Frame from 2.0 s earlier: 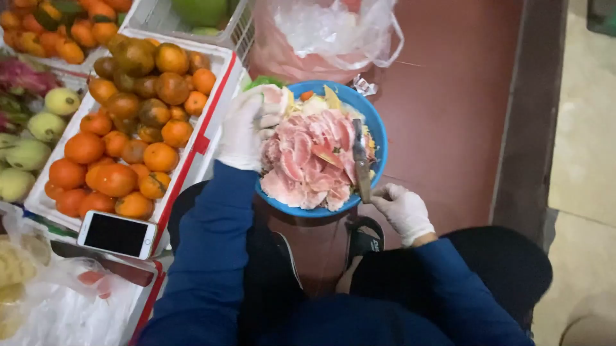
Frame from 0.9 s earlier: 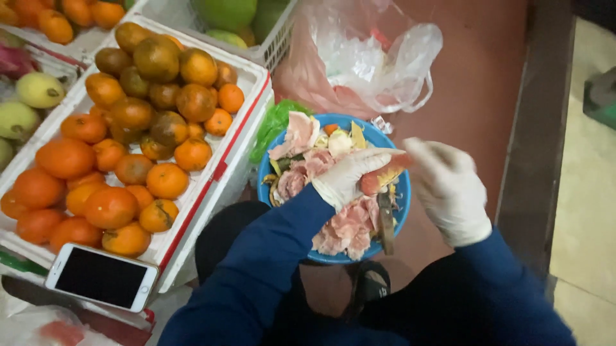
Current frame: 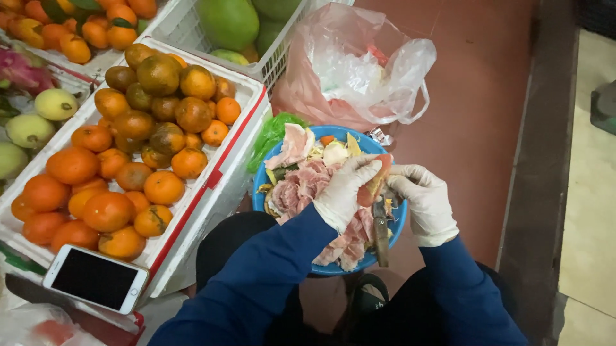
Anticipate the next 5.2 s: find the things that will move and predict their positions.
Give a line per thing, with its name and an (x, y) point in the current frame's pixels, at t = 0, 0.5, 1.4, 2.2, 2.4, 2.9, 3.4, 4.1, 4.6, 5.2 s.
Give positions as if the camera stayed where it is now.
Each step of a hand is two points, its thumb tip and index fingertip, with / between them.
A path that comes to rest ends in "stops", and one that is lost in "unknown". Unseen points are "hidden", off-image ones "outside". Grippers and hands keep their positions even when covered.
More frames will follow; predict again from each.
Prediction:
pink pomelo segment: (374, 179) (370, 165) (376, 181) (376, 174) (378, 172) (374, 180) (366, 179) (343, 168) (338, 162) (347, 174)
left hand: (378, 158)/(375, 156) (390, 166)/(380, 152) (379, 167)/(384, 156) (396, 188)/(392, 155) (387, 174)/(390, 160) (366, 160)/(373, 155) (370, 160)/(365, 161) (328, 141)/(336, 140) (347, 141)/(338, 136) (359, 151)/(354, 152)
right hand: (389, 183)/(390, 174) (392, 172)/(394, 164) (398, 173)/(398, 174) (393, 183)/(392, 174) (390, 184)/(390, 176) (394, 179)/(393, 174) (388, 178)/(387, 173) (383, 182)/(384, 179) (343, 187)/(349, 189) (392, 181)/(395, 179)

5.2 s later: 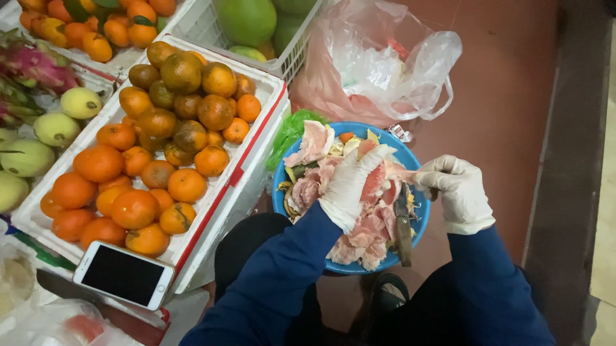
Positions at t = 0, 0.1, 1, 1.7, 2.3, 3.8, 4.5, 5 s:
pink pomelo segment: (372, 173) (368, 171) (330, 153) (365, 174) (341, 161) (383, 179) stops
left hand: (383, 149)/(377, 149) (378, 144)/(369, 141) (326, 117)/(338, 117) (379, 153)/(373, 150) (334, 127)/(346, 133) (379, 158)/(377, 159) (377, 155)/(375, 159) (381, 162)/(382, 159)
right hand: (418, 180)/(421, 178) (414, 185)/(418, 182) (397, 211)/(402, 196) (388, 188)/(386, 178) (409, 177)/(405, 191) (390, 183)/(390, 175) (393, 176)/(393, 176) (394, 182)/(394, 173)

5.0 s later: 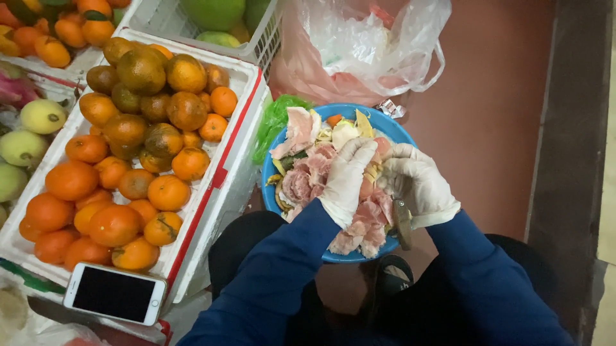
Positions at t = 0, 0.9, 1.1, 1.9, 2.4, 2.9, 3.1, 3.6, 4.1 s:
left hand: (371, 144)/(372, 140) (374, 141)/(374, 139) (364, 139)/(364, 139) (362, 138)/(363, 136) (372, 144)/(374, 139) (365, 139)/(367, 137) (364, 135)/(368, 131) (368, 143)/(372, 139) (366, 134)/(360, 126)
right hand: (387, 165)/(386, 156) (383, 169)/(382, 160) (385, 173)/(385, 165) (375, 175)/(375, 164) (370, 172)/(371, 164) (372, 177)/(374, 169) (371, 176)/(370, 170) (377, 180)/(374, 171) (372, 182)/(372, 175)

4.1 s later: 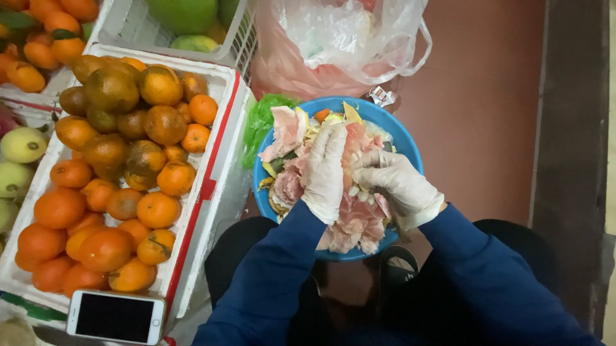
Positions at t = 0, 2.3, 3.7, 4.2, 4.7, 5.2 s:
pink pomelo segment: (352, 157) (348, 165) (313, 167) (311, 160) (318, 145) (315, 148)
knife with a dark blade and wooden handle: (402, 233) hidden (417, 173) (433, 194) (355, 234) (347, 239)
left hand: (348, 130)/(343, 120) (330, 146)/(344, 131) (273, 121)/(313, 133) (266, 113)/(308, 125) (292, 122)/(315, 107) (280, 126)/(300, 111)
right hand: (358, 179)/(357, 172) (359, 181)/(355, 165) (409, 199)/(429, 160) (421, 192)/(428, 153) (376, 252)/(379, 190) (365, 248)/(369, 191)

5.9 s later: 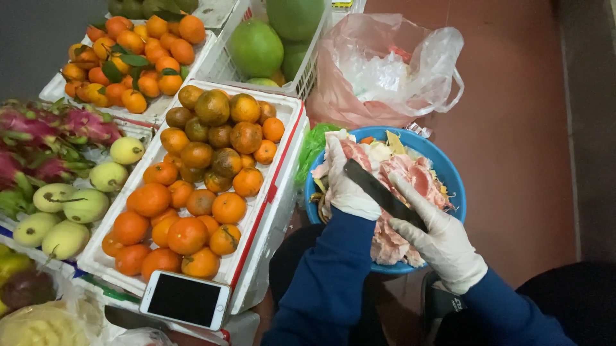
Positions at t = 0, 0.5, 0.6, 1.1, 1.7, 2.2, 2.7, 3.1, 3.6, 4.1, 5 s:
pink pomelo segment: (357, 157) (368, 159) (370, 159) (373, 166) (374, 160) (381, 166) (389, 169) (386, 165) (395, 168) (402, 185) (381, 172)
knife with a dark blade and wooden handle: (387, 200) (382, 189) (382, 190) (431, 201) (393, 198) (394, 183) (473, 199) (405, 203) (406, 185) (425, 191) (447, 219)
left hand: (331, 146)/(340, 133) (351, 148)/(358, 136) (354, 146)/(361, 135) (354, 139)/(362, 127) (353, 144)/(357, 126) (367, 156)/(368, 150) (373, 143)/(382, 124) (364, 142)/(371, 122) (378, 149)/(380, 133) (391, 157)/(393, 154) (368, 140)/(377, 142)
right hand: (389, 225)/(395, 178) (380, 216)/(381, 176) (384, 216)/(384, 177) (426, 210)/(421, 168) (398, 230)/(404, 182) (392, 214)/(395, 170) (466, 192)/(444, 154) (413, 237)/(418, 178) (406, 214)/(411, 161) (429, 208)/(416, 174) (440, 192)/(446, 186)

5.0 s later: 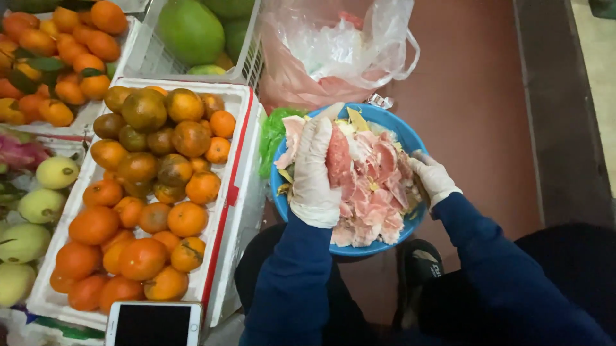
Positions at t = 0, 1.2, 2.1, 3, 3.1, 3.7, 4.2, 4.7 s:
pink pomelo segment: (338, 157) (284, 183) outside hidden hidden hidden hidden hidden
knife with a dark blade and wooden handle: (421, 185) hidden hidden hidden hidden (394, 160) (391, 150) (413, 157)
left hand: (319, 123)/(330, 124) (250, 233)/(201, 167) outside outside outside (252, 294)/(234, 273) (365, 142)/(366, 137) (385, 141)/(379, 138)
right hand: (410, 158)/(417, 151) (295, 181)/(282, 168) outside outside outside (395, 165)/(405, 134) (395, 178)/(401, 142) (408, 166)/(414, 154)

